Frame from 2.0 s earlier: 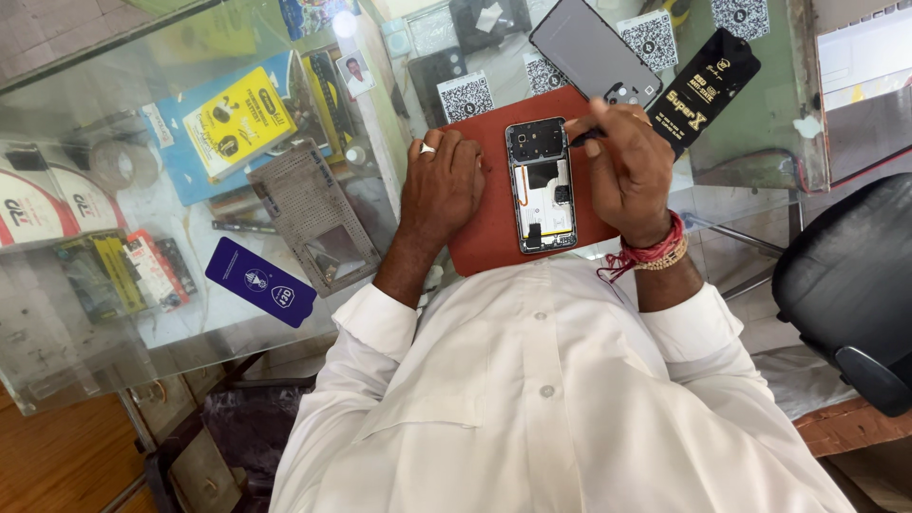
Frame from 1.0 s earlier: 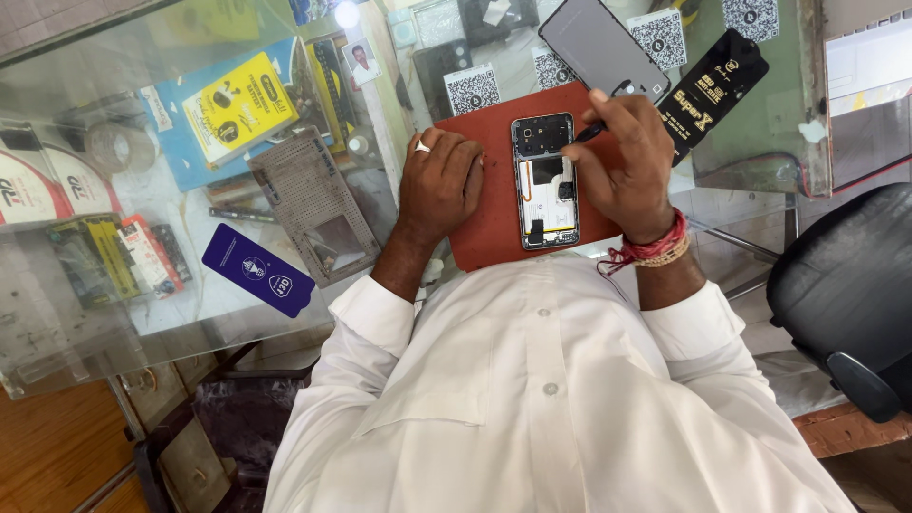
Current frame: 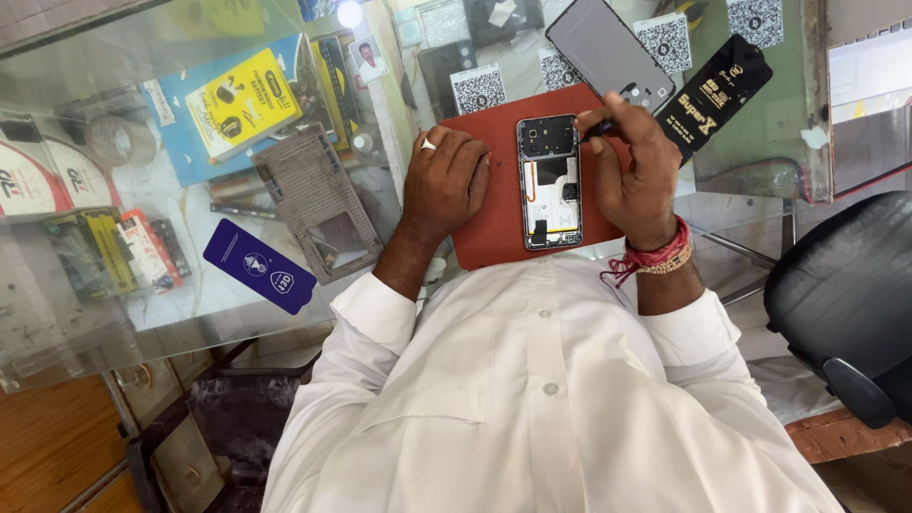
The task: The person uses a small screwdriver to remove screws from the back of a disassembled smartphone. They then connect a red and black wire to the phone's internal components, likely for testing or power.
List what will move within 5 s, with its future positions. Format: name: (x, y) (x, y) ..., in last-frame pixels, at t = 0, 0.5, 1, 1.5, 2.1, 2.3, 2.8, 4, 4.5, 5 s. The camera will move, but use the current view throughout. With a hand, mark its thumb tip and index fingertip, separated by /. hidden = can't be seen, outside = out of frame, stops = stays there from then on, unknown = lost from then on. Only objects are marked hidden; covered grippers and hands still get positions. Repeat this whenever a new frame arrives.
small dark screwdriver: (600, 128) (620, 124) (527, 153) (580, 116) (579, 121) (563, 131) (632, 118) (583, 122) (564, 118) (556, 115)
left hand: (486, 155)/(482, 151) (486, 155)/(486, 150) (502, 168)/(498, 158) (500, 168)/(494, 163) (496, 161)/(494, 154) (513, 163)/(506, 148) (495, 160)/(496, 150) stops
right hand: (597, 134)/(610, 89) (598, 130)/(636, 83) (533, 160)/(552, 118) (569, 122)/(602, 78) (564, 129)/(594, 88) (556, 137)/(592, 85) (608, 122)/(666, 75) (570, 122)/(597, 81) (563, 121)/(553, 86) (566, 103)/(542, 82)

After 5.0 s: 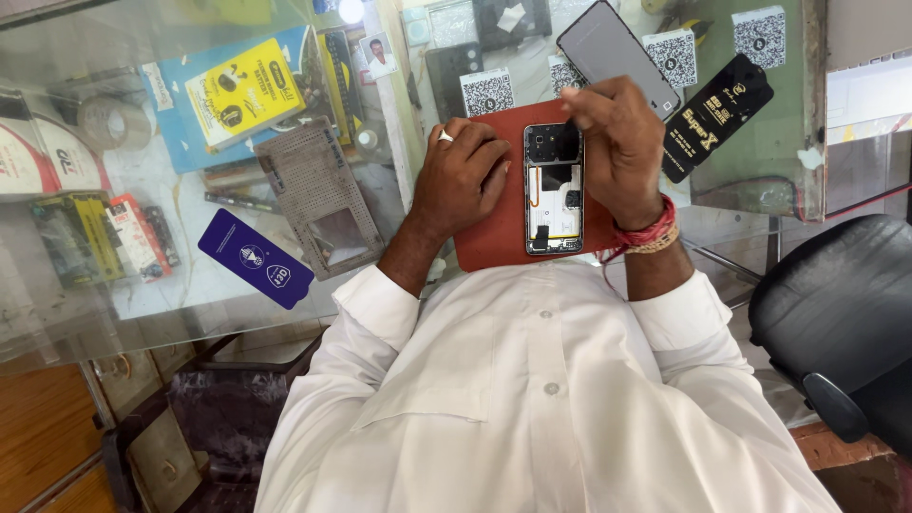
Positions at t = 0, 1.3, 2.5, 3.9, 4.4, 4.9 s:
right hand: (584, 107)/(564, 85) (563, 127)/(575, 84) (572, 122)/(593, 79) (567, 133)/(589, 95) (545, 149)/(578, 105) (548, 135)/(585, 97)

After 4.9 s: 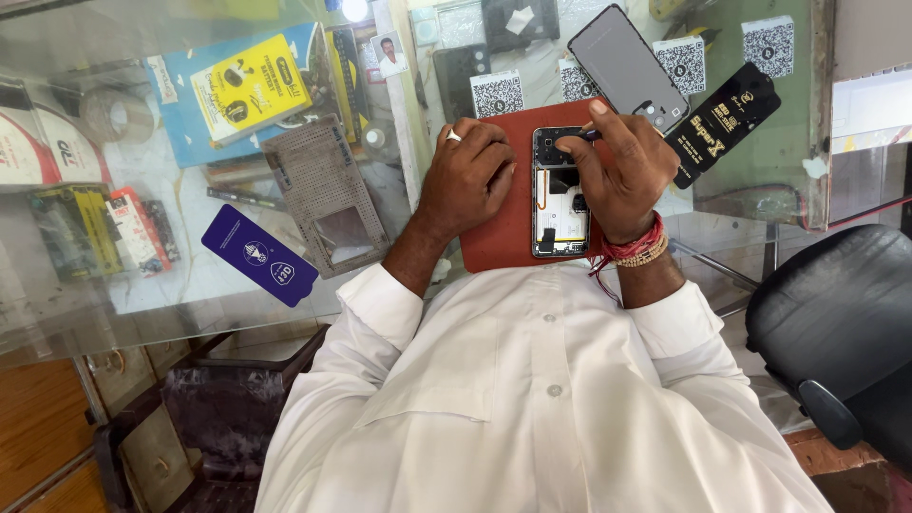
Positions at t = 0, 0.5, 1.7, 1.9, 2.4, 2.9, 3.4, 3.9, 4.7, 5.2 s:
small dark screwdriver: (590, 135) (579, 138) (577, 125) (577, 123) (567, 127) (570, 133) (573, 131) (552, 144) (624, 122) (636, 136)
left hand: (510, 168)/(509, 159) (510, 167)/(508, 160) (505, 171)/(504, 160) (504, 169)/(502, 158) (492, 162)/(495, 153) (485, 152)/(494, 133) (501, 159)/(503, 147) (516, 167)/(512, 157) (513, 162)/(511, 153) (567, 159)/(560, 152)
right hand: (556, 137)/(596, 100) (574, 135)/(580, 111) (545, 148)/(563, 105) (572, 132)/(572, 87) (572, 136)/(568, 95) (561, 133)/(562, 96) (561, 134)/(572, 96) (556, 152)/(583, 104) (612, 129)/(662, 86) (626, 149)/(697, 105)

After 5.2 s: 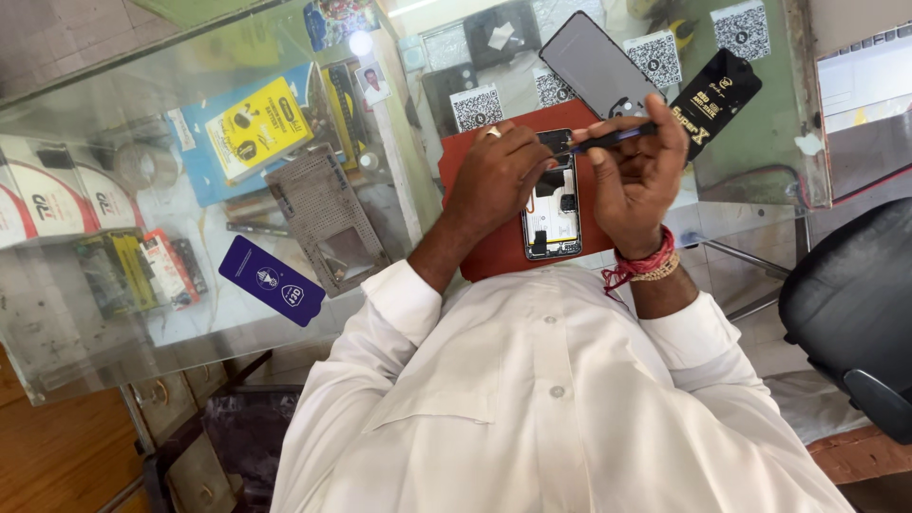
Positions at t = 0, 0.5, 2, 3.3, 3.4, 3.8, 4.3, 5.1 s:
small dark screwdriver: (613, 138) hidden hidden hidden (626, 128) (627, 173) (601, 182) (570, 189)
opened smartphone with exposed battery: (551, 195) (551, 195) (523, 196) (523, 212) (524, 211) (527, 204) (524, 207) (507, 212)
left hand: (553, 167)/(545, 160) (494, 173)/(492, 155) (506, 271)/(482, 199) (507, 254)/(496, 195) (505, 252)/(497, 195) (506, 246)/(497, 197) (507, 254)/(493, 197) (403, 210)/(403, 180)
right hand: (606, 151)/(665, 103) (555, 255)/(597, 174) (533, 250)/(579, 155) (565, 213)/(565, 144) (598, 165)/(608, 124) (612, 163)/(659, 128) (587, 182)/(617, 149) (578, 179)/(584, 160)

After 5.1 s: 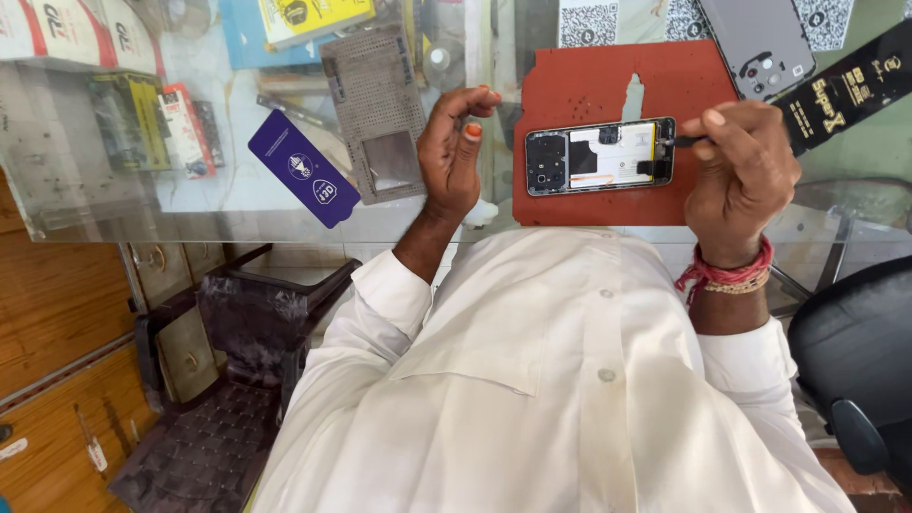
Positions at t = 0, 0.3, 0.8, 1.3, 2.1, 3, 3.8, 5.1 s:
small dark screwdriver: (687, 141) (692, 132) (693, 132) (697, 134) (706, 131) (742, 125) (711, 136) (717, 131)
opened smartphone with exposed battery: (600, 157) (600, 157) (610, 153) (615, 151) (616, 151) (632, 149) (620, 153) (621, 154)
left hand: (477, 123)/(483, 89) (520, 133)/(507, 85) (576, 197)/(576, 118) (581, 206)/(573, 118) (577, 194)/(578, 133) (624, 151)/(634, 139) (670, 137)/(703, 104) (579, 87)/(613, 12)
right hand: (698, 131)/(723, 108) (704, 126)/(710, 104) (680, 125)/(712, 83) (679, 135)/(717, 97) (685, 131)/(733, 94) (724, 126)/(800, 86) (694, 139)/(735, 116) (704, 139)/(737, 103)

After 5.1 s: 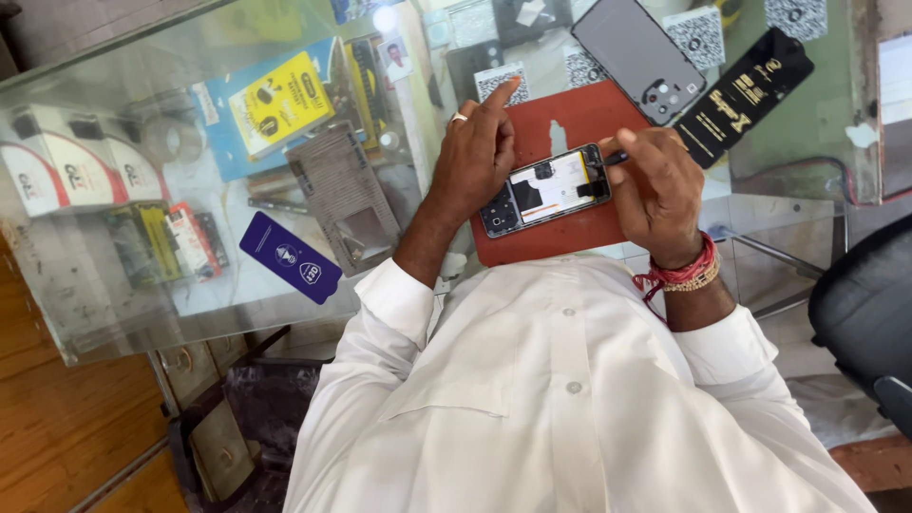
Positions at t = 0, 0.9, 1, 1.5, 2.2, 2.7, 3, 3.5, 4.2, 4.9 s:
small dark screwdriver: (617, 158) (606, 163) (615, 158) (612, 157) (643, 157) (656, 152) (637, 149) (629, 152) (608, 141) (606, 145)
left hand: (508, 139)/(515, 77) (573, 201)/(579, 180) (574, 202)/(582, 178) (573, 201)/(583, 174) (592, 176)/(590, 163) (597, 167)/(593, 164) (544, 149)/(544, 145) (507, 142)/(511, 124) (522, 213)/(513, 182) (512, 242)/(497, 200)
right hand: (613, 165)/(621, 135) (602, 165)/(618, 130) (616, 156)/(621, 125) (604, 158)/(618, 129) (639, 159)/(670, 125) (646, 155)/(685, 120) (631, 153)/(664, 118) (624, 151)/(655, 117) (613, 142)/(608, 119) (609, 155)/(614, 117)

